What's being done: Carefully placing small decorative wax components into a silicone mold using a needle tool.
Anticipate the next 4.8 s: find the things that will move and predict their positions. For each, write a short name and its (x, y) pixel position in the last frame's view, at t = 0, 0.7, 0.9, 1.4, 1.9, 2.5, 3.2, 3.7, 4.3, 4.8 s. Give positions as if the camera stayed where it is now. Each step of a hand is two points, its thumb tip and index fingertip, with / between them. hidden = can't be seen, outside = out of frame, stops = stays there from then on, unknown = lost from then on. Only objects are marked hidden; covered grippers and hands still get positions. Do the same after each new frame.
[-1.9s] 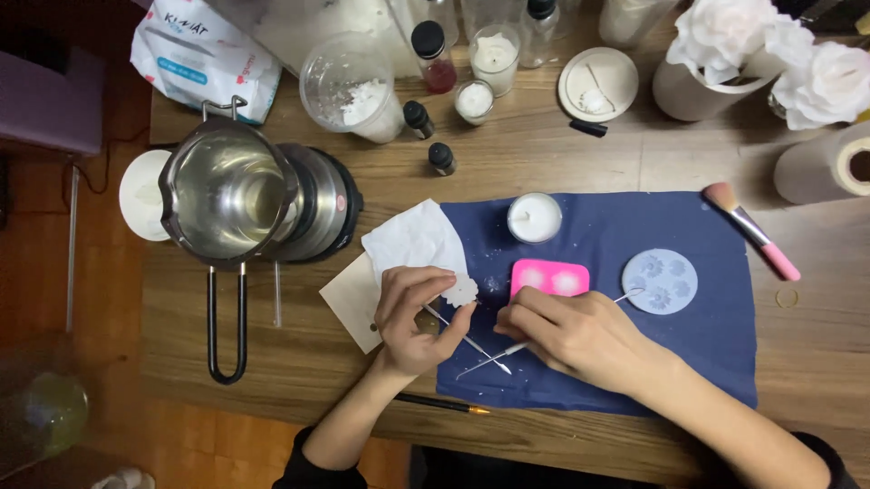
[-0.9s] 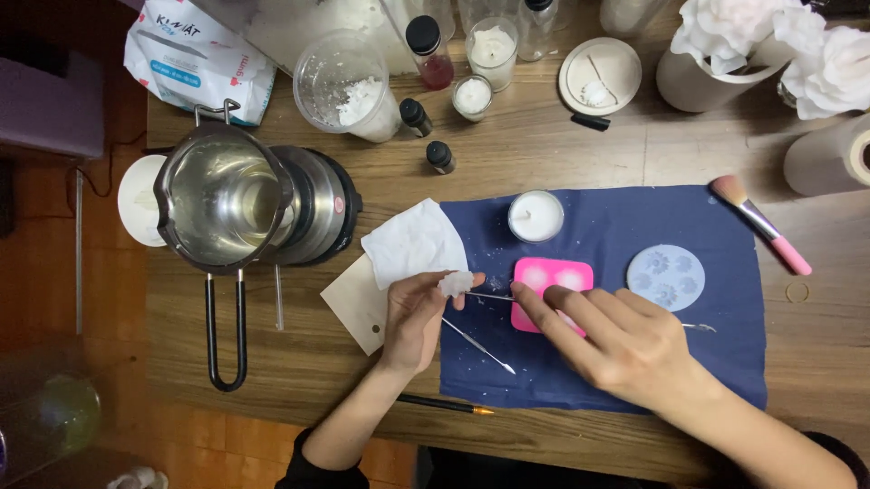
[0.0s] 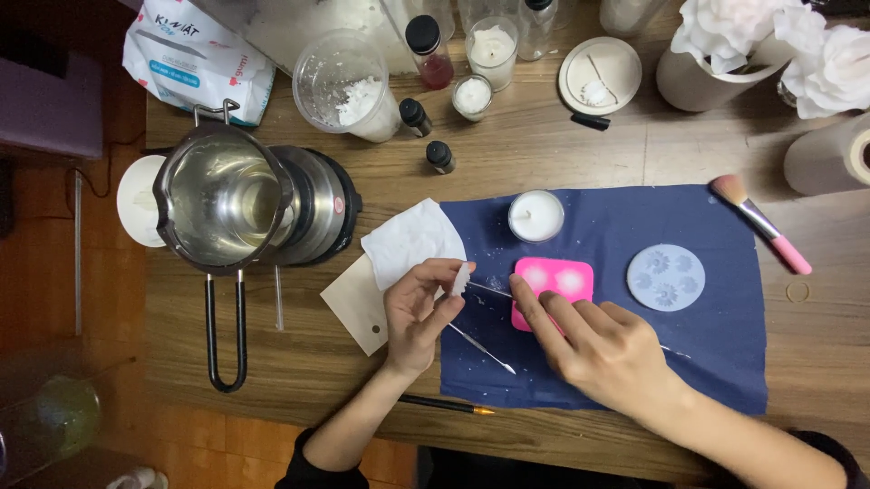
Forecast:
long metal needle tool: (576, 319) (576, 313) (572, 314) (570, 313) (572, 312) (588, 303) (677, 221) (661, 212) (672, 210) (672, 210)
small white wax flower: (459, 281) (470, 291) (463, 291) (463, 291) (461, 292) (455, 290) (459, 270) (460, 277) (498, 287) (516, 285)
left hand: (463, 296)/(458, 282) (478, 308)/(469, 283) (470, 305)/(463, 283) (467, 308)/(462, 286) (470, 307)/(459, 288) (462, 306)/(451, 279) (450, 274)/(455, 258) (460, 280)/(461, 261) (482, 292)/(497, 261) (484, 285)/(489, 252)
right hand: (565, 301)/(515, 277) (538, 299)/(513, 284) (529, 303)/(521, 294) (528, 304)/(527, 296) (531, 302)/(529, 304) (541, 294)/(551, 313) (628, 224)/(614, 205) (611, 205)/(606, 197) (523, 307)/(513, 283) (539, 297)/(522, 297)

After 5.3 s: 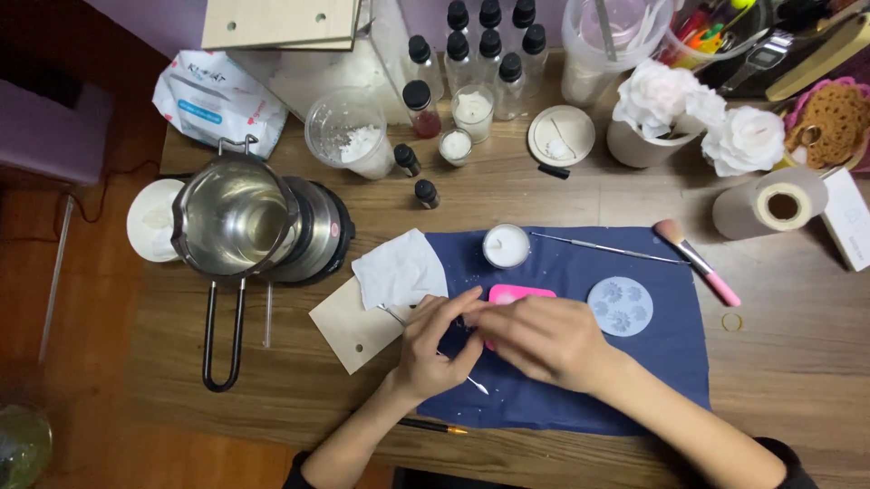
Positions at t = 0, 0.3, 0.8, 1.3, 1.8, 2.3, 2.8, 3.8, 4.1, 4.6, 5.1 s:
small white wax flower: (488, 299) (488, 300) (498, 242) (499, 251) (500, 252) (500, 252) (498, 255) (505, 251) stops
left hand: (477, 323)/(481, 285) (486, 313)/(486, 280) (500, 251)/(487, 220) (501, 260)/(496, 226) (503, 261)/(498, 227) (503, 260)/(500, 230) (505, 259)/(507, 223) (479, 233)/(474, 243) (481, 234)/(469, 247) (479, 236)/(477, 238) (480, 238)/(480, 241)
right hand: (494, 335)/(474, 318) (493, 323)/(489, 286) (518, 251)/(514, 218) (514, 251)/(516, 247) (513, 249)/(511, 241) (512, 244)/(506, 233) (509, 249)/(506, 244) (513, 255)/(520, 241) (510, 261)/(510, 234) (511, 263)/(516, 245) (507, 266)/(524, 246)

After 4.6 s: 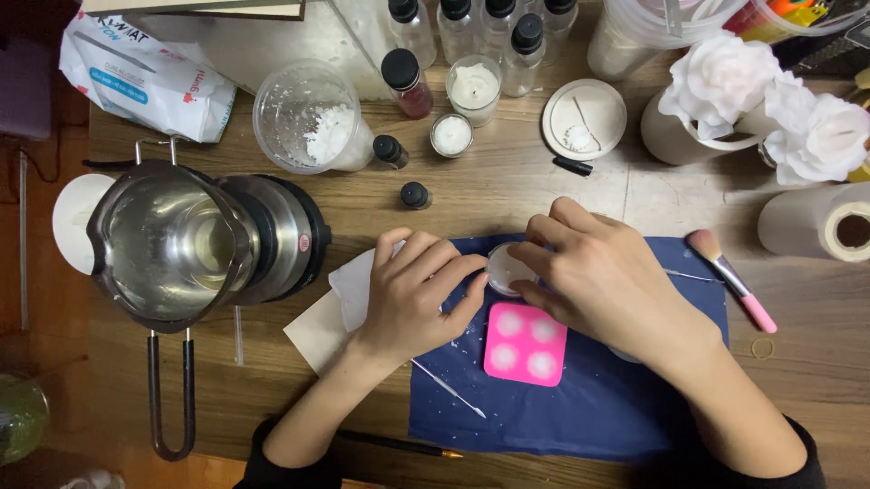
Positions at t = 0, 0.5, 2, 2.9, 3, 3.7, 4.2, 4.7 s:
left hand: (482, 264)/(479, 266) (483, 267)/(482, 269) (492, 288)/(499, 279) (490, 288)/(498, 278) (490, 285)/(496, 278) (488, 284)/(498, 275) (470, 274)/(492, 268) (481, 269)/(484, 268)
right hand: (518, 285)/(524, 264) (512, 288)/(534, 266) (576, 268)/(572, 242) (574, 270)/(571, 242) (576, 268)/(570, 241) (546, 305)/(516, 276) (590, 183)/(596, 153) (571, 168)/(587, 141)

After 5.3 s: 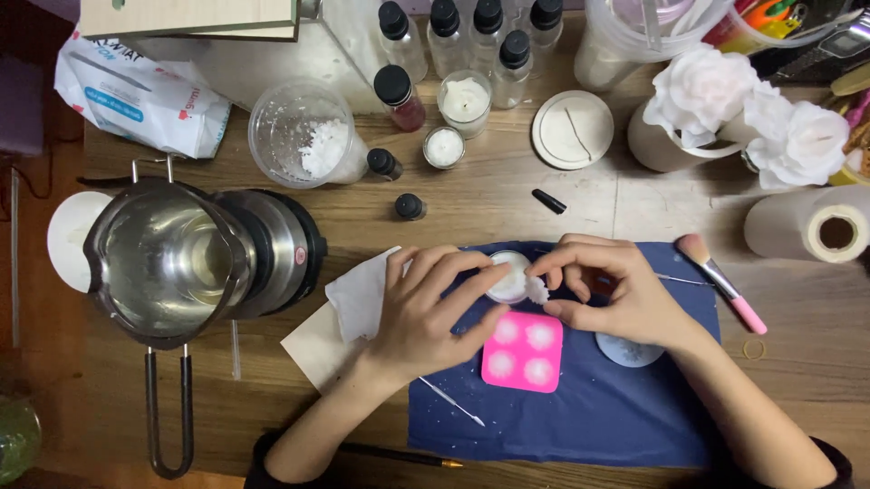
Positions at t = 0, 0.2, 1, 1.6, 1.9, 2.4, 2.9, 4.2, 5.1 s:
small white wax flower: (537, 289) (531, 301) (531, 269) (524, 273) (526, 274) (522, 272) stops
left hand: (501, 300)/(508, 270) (517, 314)/(520, 272) (507, 297)/(513, 259) (501, 295)/(514, 267) (496, 289)/(509, 271) (494, 278)/(505, 277) (494, 280)/(502, 278) (489, 277)/(504, 270) (462, 268)/(476, 255)
right hand: (545, 308)/(533, 279) (542, 319)/(526, 291) (551, 276)/(551, 279) (546, 277)/(548, 277) (548, 277)/(548, 277) (541, 282)/(543, 282) (533, 280)/(538, 281) (527, 278)/(526, 271) (519, 292)/(508, 262)

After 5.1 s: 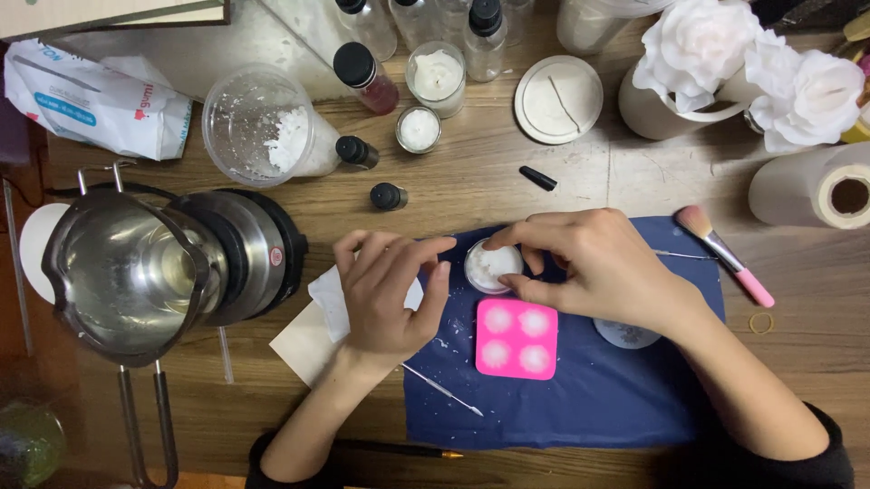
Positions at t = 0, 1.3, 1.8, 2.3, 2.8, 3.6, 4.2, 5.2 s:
small white wax flower: (503, 261) (502, 263) (503, 264) (504, 264) (531, 251) (512, 254) stops
left hand: (444, 260)/(458, 245) (460, 263)/(475, 261) (462, 268)/(477, 264) (461, 270)/(480, 266) (476, 267)/(474, 264) (493, 257)/(486, 265) (489, 261)/(490, 255) (495, 269)/(489, 251)
right hand: (507, 281)/(494, 250) (502, 288)/(496, 252) (505, 283)/(503, 253) (496, 284)/(510, 260) (526, 270)/(538, 233) (514, 274)/(511, 243) (519, 264)/(510, 242) (520, 253)/(527, 253)

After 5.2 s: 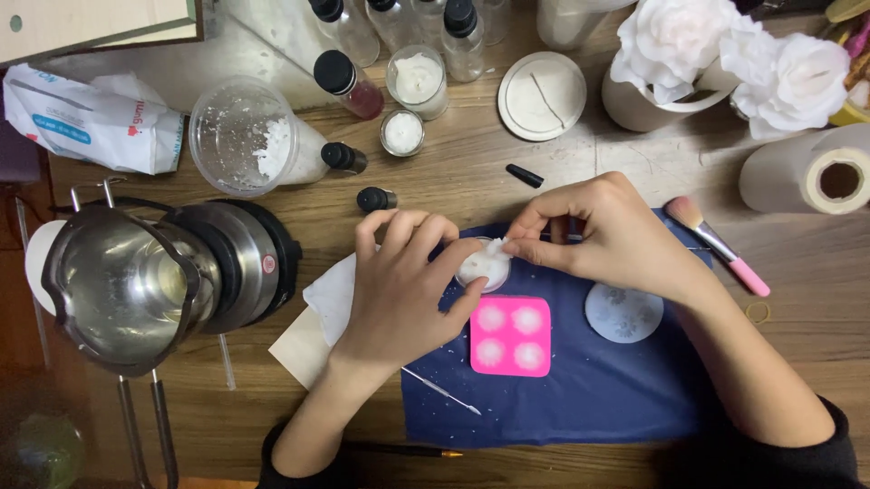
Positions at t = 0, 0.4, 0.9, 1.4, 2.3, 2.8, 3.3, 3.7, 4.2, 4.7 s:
left hand: (480, 268)/(474, 250) (486, 269)/(476, 254) (489, 263)/(472, 266) (489, 261)/(475, 269) (496, 260)/(481, 270) (495, 258)/(478, 266) (465, 263)/(464, 251) (487, 292)/(478, 252) (490, 289)/(481, 214) (511, 282)/(482, 237)
right hand: (505, 251)/(512, 250) (501, 254)/(514, 260) (493, 262)/(495, 266) (497, 256)/(498, 259) (505, 260)/(497, 261) (500, 266)/(497, 262) (516, 255)/(521, 258) (516, 258)/(521, 262) (502, 264)/(520, 260) (514, 256)/(532, 253)

